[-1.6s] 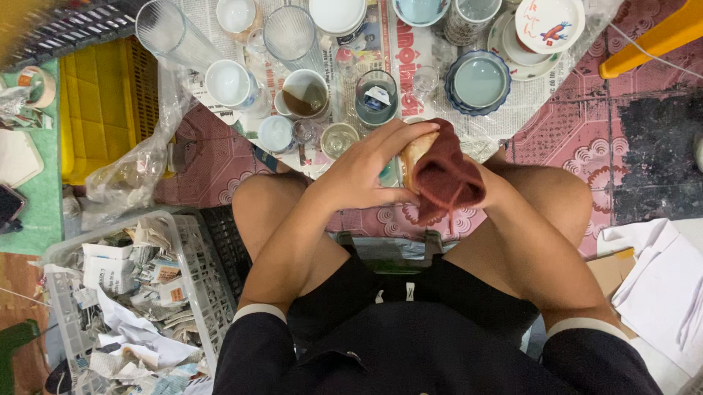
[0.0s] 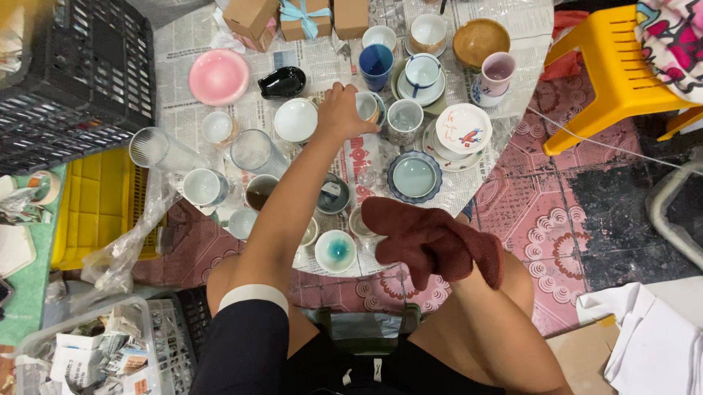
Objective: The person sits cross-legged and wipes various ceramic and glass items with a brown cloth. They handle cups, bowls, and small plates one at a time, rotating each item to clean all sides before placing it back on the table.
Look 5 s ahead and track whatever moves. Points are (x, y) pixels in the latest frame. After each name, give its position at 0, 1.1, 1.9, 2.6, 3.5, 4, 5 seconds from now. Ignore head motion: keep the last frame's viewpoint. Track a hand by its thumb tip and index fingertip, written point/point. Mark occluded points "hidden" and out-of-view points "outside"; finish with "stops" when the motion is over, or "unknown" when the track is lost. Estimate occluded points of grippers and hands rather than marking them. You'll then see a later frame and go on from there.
brown cloth: (431, 241) (457, 228) (441, 205) (442, 190) (376, 214) (382, 215) (382, 207)
small clear glass: (370, 179) hidden (309, 216) (317, 203) (340, 223) (339, 229) (342, 221)
left hand: (376, 132)/(353, 94) (369, 194)/(365, 177) (298, 212)/(303, 199) (278, 202)/(292, 196) (334, 238)/(337, 216) (335, 245)/(338, 223) (331, 237)/(322, 210)
right hand: (407, 243)/(396, 237) (400, 231)/(402, 210) (404, 191)/(403, 186) (387, 216)/(385, 199) (374, 212)/(363, 204) (374, 225)/(366, 218) (378, 207)/(372, 202)

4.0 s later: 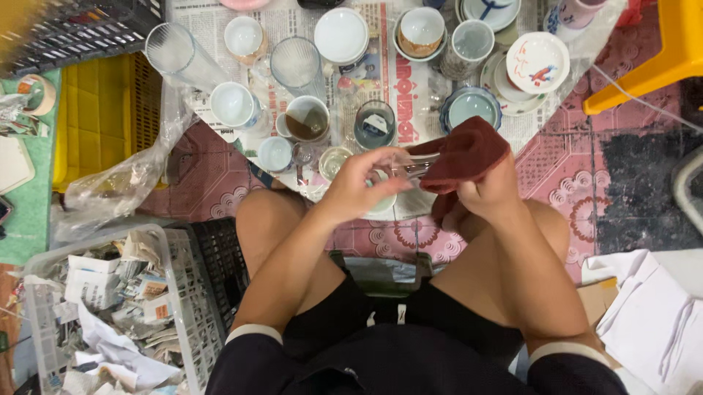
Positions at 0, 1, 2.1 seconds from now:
left hand: (408, 186)/(409, 160) (406, 176)/(404, 143) (389, 151)/(390, 177)
right hand: (452, 166)/(447, 157) (458, 145)/(453, 139) (429, 173)/(439, 161)

